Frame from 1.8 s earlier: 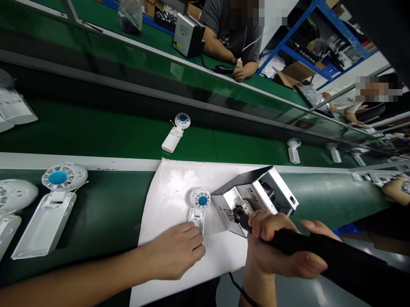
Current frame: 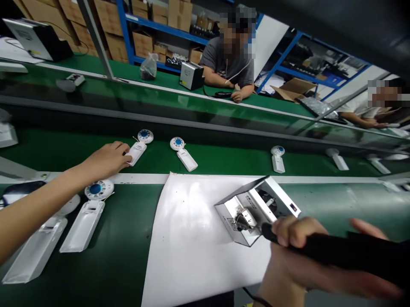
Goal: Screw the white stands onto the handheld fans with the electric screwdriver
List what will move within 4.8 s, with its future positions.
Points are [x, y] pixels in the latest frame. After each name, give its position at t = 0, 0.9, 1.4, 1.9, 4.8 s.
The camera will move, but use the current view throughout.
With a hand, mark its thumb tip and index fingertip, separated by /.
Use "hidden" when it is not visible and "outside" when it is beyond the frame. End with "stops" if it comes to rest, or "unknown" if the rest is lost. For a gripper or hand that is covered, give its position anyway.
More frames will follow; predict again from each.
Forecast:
black electric screwdriver: hidden [258, 224] [236, 212] [300, 242] [282, 269]
white handheld fan with stand: [140, 148] [200, 219] [199, 219] [201, 219] [75, 145]
white handheld fan with stand: [88, 215] [88, 215] [88, 215] [88, 215] [103, 194]
white handheld fan with stand: [40, 239] [40, 239] [40, 239] [40, 239] [84, 198]
left hand: [134, 157]/[127, 161] [211, 272]/[205, 264] [210, 272]/[206, 265] [209, 270]/[202, 267] [91, 218]/[91, 219]

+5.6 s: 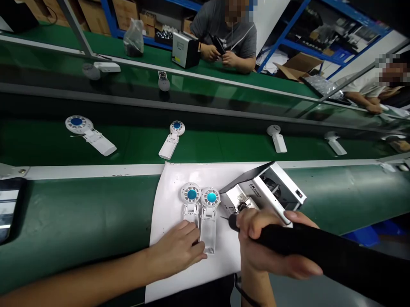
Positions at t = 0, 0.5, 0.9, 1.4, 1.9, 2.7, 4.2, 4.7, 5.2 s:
black electric screwdriver: [320, 252] [255, 209] [241, 207] [345, 250] [310, 262] [214, 187] [269, 238] [183, 183] [230, 221]
white handheld fan with stand: [172, 140] [172, 140] [172, 140] [172, 140] [116, 162] [170, 200] [169, 202] hidden hidden
left hand: [206, 253]/[201, 246] [206, 254]/[199, 250] [206, 247]/[197, 241] [122, 167]/[130, 155] [135, 183]/[134, 185] [186, 238]/[181, 235] [183, 237]/[181, 238] unknown
right hand: [317, 270]/[289, 213] [242, 220]/[233, 196] [227, 222]/[226, 190] [371, 287]/[323, 219] outside/[294, 227] [202, 202]/[200, 175] [293, 265]/[254, 203] [164, 193]/[172, 176] [207, 234]/[210, 187]

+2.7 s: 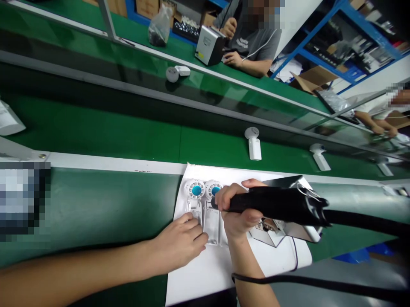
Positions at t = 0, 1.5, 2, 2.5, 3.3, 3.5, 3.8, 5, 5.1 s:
black electric screwdriver: [272, 205] [353, 274] [239, 197] [313, 251] [290, 219] [258, 201] [241, 194] outside outside
white handheld fan with stand: [194, 205] [195, 207] hidden hidden [194, 206] [195, 205] [194, 205] [190, 132] [190, 132]
white handheld fan with stand: [254, 143] [254, 143] [254, 143] [254, 143] [254, 143] [254, 143] [254, 143] [153, 121] [145, 119]
right hand: [263, 220]/[246, 187] outside/[325, 230] [221, 206]/[217, 185] [287, 262]/[271, 206] [276, 232]/[252, 192] [243, 210]/[234, 187] [225, 200]/[223, 185] outside/[406, 249] outside/[386, 242]

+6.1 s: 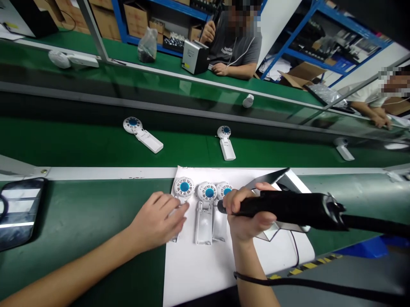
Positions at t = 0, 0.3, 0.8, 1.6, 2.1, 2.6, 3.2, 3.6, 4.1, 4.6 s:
black electric screwdriver: [285, 209] [264, 197] [254, 190] [254, 213] [212, 197] [334, 260] [276, 223] [238, 199] [335, 233] outside
white handheld fan with stand: [181, 203] [185, 204] [187, 207] [190, 209] [189, 210] [190, 210] [191, 210] [192, 209] [189, 210] [189, 210]
left hand: [182, 215]/[186, 204] [188, 247]/[197, 231] [194, 249]/[200, 239] [202, 251]/[206, 247] [201, 252]/[205, 248] [196, 248]/[203, 249] [197, 249]/[201, 250] [198, 249]/[201, 250] [194, 246]/[202, 252] [192, 246]/[203, 253]
right hand: [276, 218]/[257, 188] [255, 202]/[245, 184] [252, 202]/[244, 185] [238, 231]/[225, 194] [187, 208]/[192, 189] [310, 293]/[268, 202] [267, 245]/[243, 197] [231, 212]/[222, 186] unknown

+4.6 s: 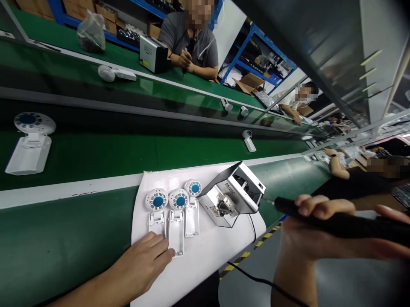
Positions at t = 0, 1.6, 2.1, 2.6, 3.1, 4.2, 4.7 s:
black electric screwdriver: [343, 224] [188, 196] [224, 208] [265, 220] [311, 235] [231, 200] [253, 211]
white handheld fan with stand: [177, 221] hidden [55, 120] outside stops
white handheld fan with stand: [157, 217] [165, 213] [13, 129] outside stops
white handheld fan with stand: [31, 143] [31, 143] [31, 143] [31, 143] outside hidden [174, 210]
left hand: [163, 253]/[174, 257] [172, 256]/[167, 255] [111, 157]/[105, 153] unknown
right hand: outside/[372, 209] [165, 207]/[166, 192] unknown

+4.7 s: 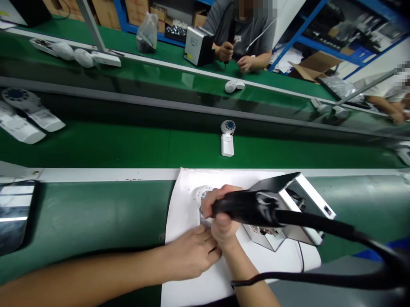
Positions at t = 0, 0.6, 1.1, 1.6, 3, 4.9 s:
black electric screwdriver: [345, 265] [408, 306] [351, 279] [314, 248] [379, 280] [295, 268]
white handheld fan with stand: [231, 208] [231, 208] [231, 208] [231, 208] [231, 208] [193, 162]
white handheld fan with stand: [203, 210] [195, 220] [196, 221] [196, 222] [197, 221] [166, 162]
left hand: [213, 254]/[220, 252] [201, 263]/[206, 266] [204, 267]/[206, 267] [204, 268]/[205, 269] [204, 267]/[206, 268] [184, 187]/[184, 187]

